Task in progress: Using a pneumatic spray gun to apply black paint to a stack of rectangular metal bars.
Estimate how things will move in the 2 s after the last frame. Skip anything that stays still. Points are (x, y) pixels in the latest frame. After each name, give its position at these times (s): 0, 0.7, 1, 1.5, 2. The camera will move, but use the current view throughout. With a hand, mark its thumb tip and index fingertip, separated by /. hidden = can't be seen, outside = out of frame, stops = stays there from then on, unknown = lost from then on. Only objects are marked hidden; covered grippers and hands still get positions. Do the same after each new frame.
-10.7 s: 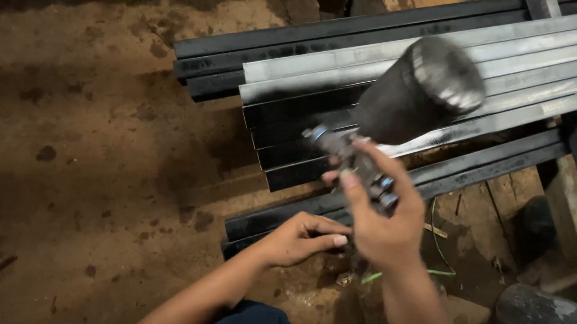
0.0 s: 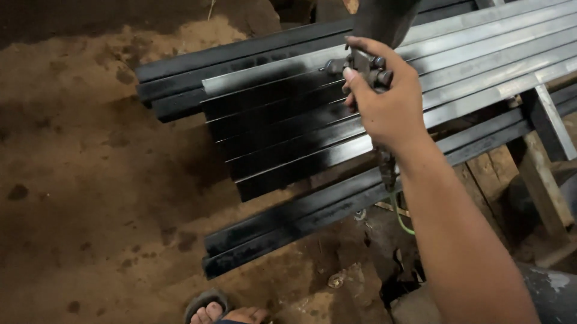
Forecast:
pneumatic spray gun with paint cup: (368, 61) (444, 60) (465, 56) (481, 53) (426, 73)
right hand: (348, 71)/(345, 42) (422, 65)/(423, 43) (445, 59)/(449, 36) (464, 55)/(467, 34) (403, 84)/(402, 54)

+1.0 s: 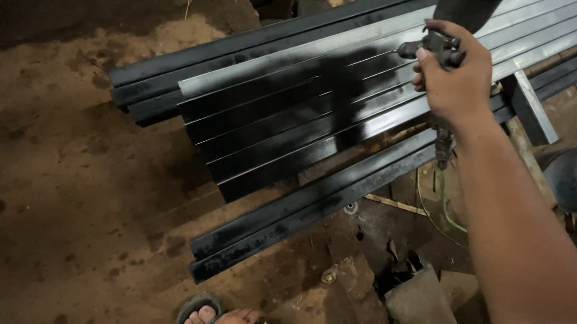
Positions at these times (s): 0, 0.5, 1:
pneumatic spray gun with paint cup: (440, 45) (456, 41) (401, 63)
right hand: (421, 49)/(424, 26) (439, 44)/(441, 23) (379, 76)/(377, 45)

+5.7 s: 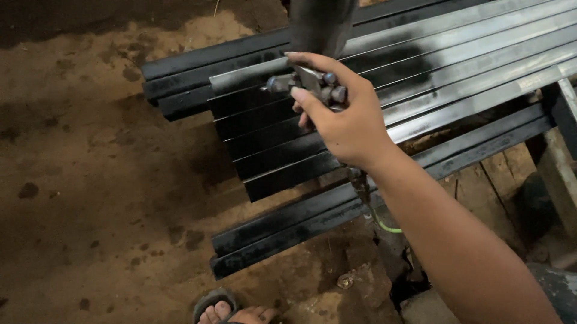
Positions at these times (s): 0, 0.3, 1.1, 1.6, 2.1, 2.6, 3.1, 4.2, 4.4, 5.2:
pneumatic spray gun with paint cup: (312, 79) (282, 84) (299, 68) (249, 71) (311, 64) (364, 55) (415, 44) (509, 22) (512, 25) (445, 47)
right hand: (295, 91)/(285, 60) (267, 99)/(254, 66) (282, 82)/(274, 47) (234, 89)/(220, 44) (292, 78)/(284, 45) (345, 65)/(344, 34) (393, 51)/(394, 22) (489, 29)/(503, 3) (492, 30)/(498, 10) (422, 54)/(424, 22)

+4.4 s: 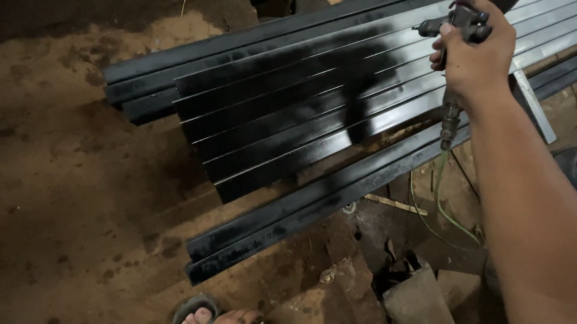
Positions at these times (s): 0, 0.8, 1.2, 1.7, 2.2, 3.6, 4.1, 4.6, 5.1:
pneumatic spray gun with paint cup: (464, 20) (401, 42) (362, 49) (276, 57) (246, 58) (416, 22) (444, 57) (453, 40) (414, 38)
right hand: (447, 25)/(451, 6) (380, 49)/(380, 18) (340, 61)/(337, 25) (257, 72)/(246, 33) (234, 71)/(219, 37) (396, 17)/(404, 18) (439, 7)/(442, 14) (452, 18)/(450, 20) (397, 40)/(398, 39)

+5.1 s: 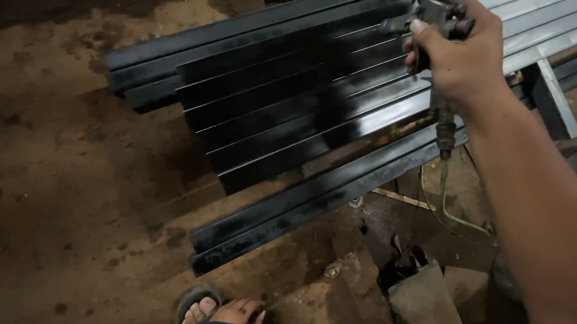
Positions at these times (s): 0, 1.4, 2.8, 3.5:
pneumatic spray gun with paint cup: (435, 18) (252, 92) outside (521, 156)
right hand: (416, 20)/(417, 19) (242, 120)/(218, 77) outside (489, 162)/(497, 138)

